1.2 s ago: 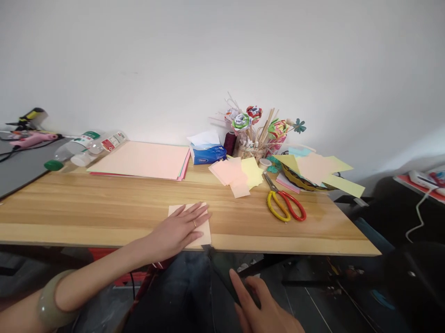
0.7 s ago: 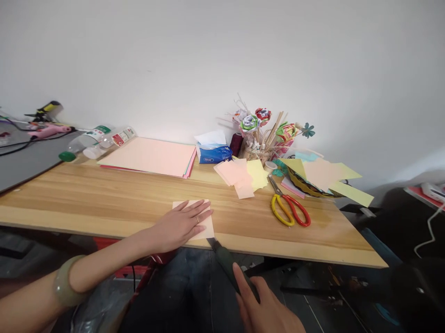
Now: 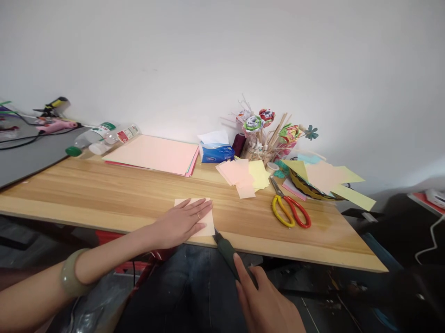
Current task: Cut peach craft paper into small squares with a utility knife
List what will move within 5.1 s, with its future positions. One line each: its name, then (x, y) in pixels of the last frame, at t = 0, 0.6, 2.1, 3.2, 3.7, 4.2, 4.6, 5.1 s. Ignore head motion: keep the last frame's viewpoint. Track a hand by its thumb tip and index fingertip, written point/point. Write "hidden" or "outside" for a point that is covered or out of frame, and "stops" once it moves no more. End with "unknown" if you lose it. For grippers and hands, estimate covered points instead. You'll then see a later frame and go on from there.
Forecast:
dark green utility knife: (232, 257) (229, 244) (225, 215) (292, 208) (297, 218) stops
small folded peach paper: (197, 215) (198, 208) (198, 206) (198, 207) (198, 206) (200, 204) (203, 200) (205, 199)
right hand: (246, 282)/(235, 256) (240, 261)/(232, 238) (231, 228)/(226, 212) (296, 216)/(299, 206) (226, 203)/(223, 199) (202, 189)/(205, 187) (203, 199)/(206, 194) (224, 205)/(215, 201)

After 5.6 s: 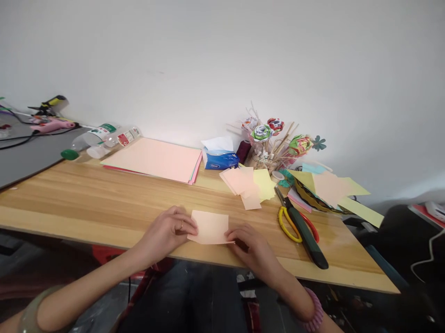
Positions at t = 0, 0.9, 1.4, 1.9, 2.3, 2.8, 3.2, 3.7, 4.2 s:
left hand: (194, 232)/(198, 236) (190, 219)/(188, 227) (190, 217)/(189, 226) (191, 218)/(189, 222) (190, 216)/(186, 227) (190, 217)/(189, 222) (208, 227)/(219, 223) (210, 237)/(224, 224) (210, 224)/(224, 211)
right hand: (232, 240)/(228, 243) (230, 221)/(228, 233) (230, 220)/(227, 233) (231, 219)/(227, 232) (231, 219)/(227, 232) (232, 220)/(227, 232) (231, 222)/(228, 233) (235, 213)/(236, 218) (223, 231)/(222, 214)

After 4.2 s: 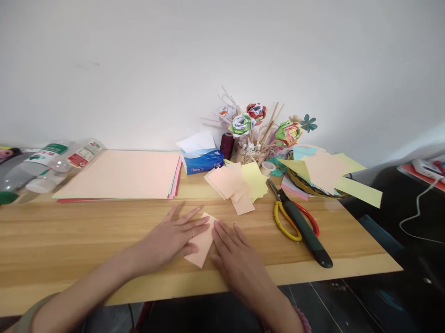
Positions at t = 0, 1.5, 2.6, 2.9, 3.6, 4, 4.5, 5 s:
dark green utility knife: (306, 231) (290, 210) (228, 302) (229, 293) (233, 283) (233, 282) (233, 280) (233, 277)
right hand: (213, 251)/(210, 229) (286, 215)/(298, 203) outside/(227, 304) (242, 326)/(226, 294) (247, 314)/(232, 282) (249, 314)/(232, 283) (246, 312)/(231, 279) (245, 306)/(230, 273)

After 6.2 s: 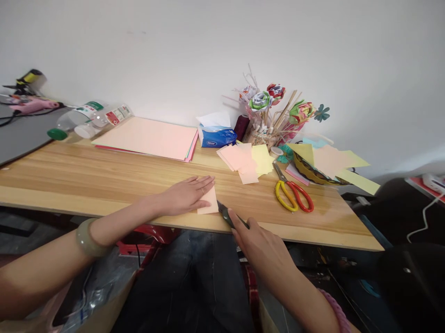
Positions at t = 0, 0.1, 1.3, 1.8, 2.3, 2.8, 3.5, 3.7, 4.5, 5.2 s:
dark green utility knife: (232, 219) (231, 218) (228, 205) (226, 198) (237, 177) (330, 148) (330, 169) stops
small folded peach paper: (207, 198) (207, 198) (208, 198) (208, 197) (208, 197) (208, 197) (204, 198) (201, 199) (236, 152) hidden
left hand: (211, 204)/(215, 184) (211, 205)/(215, 184) (210, 204)/(212, 181) (210, 204)/(211, 180) (210, 204)/(212, 181) (202, 188)/(215, 176) (206, 193)/(208, 184) (206, 193)/(208, 188) (221, 148)/(224, 141) (236, 169)/(239, 148)
right hand: (237, 232)/(230, 211) (236, 229)/(230, 209) (231, 215)/(226, 197) (227, 207)/(225, 189) (239, 185)/(238, 173) (323, 155)/(335, 153) (290, 166)/(292, 155) (223, 199)/(229, 182) (245, 162)/(246, 159) (258, 161)/(265, 155)

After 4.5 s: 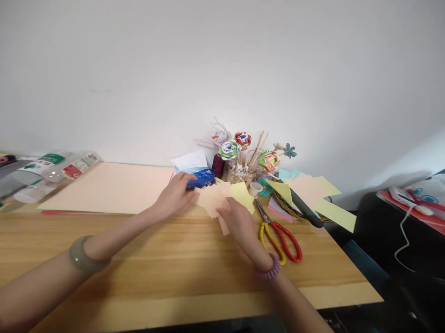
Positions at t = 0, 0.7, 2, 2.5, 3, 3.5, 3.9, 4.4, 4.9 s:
pile of small cut paper squares: (226, 199) (226, 206) (215, 226) (205, 200) (210, 199) (206, 203) (204, 203) (206, 205) (210, 201)
left hand: (193, 197)/(197, 187) (214, 214)/(216, 188) (202, 223)/(210, 195) (200, 212)/(187, 178) (200, 207)/(199, 181) (206, 189)/(203, 180) (192, 189)/(195, 181) (206, 211)/(210, 192) (197, 207)/(200, 182)
right hand: (221, 210)/(222, 205) (235, 204)/(243, 194) (215, 216)/(217, 207) (225, 210)/(216, 192) (223, 206)/(220, 184) (212, 213)/(211, 190) (213, 215)/(212, 187) (215, 212)/(209, 194) (219, 210)/(219, 189)

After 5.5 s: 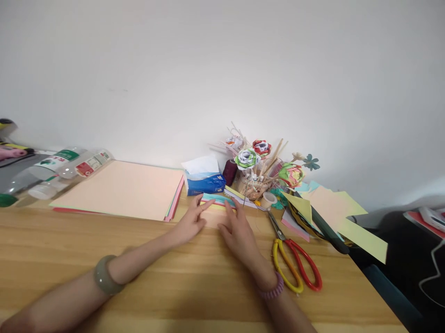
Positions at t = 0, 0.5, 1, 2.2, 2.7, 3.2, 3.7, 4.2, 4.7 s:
pile of small cut paper squares: (216, 210) (217, 207) (219, 203) (235, 196) (226, 207) (226, 207) (220, 205) (224, 207) (224, 207)
large peach paper sheet: (124, 189) (124, 189) (124, 189) (124, 189) (124, 189) (124, 189) (124, 189) (123, 182) (112, 186)
left hand: (204, 221)/(216, 201) (207, 212)/(205, 189) (209, 214)/(203, 191) unknown
right hand: (224, 225)/(224, 201) (230, 217)/(231, 196) (229, 217)/(238, 195) (241, 199)/(246, 195) unknown

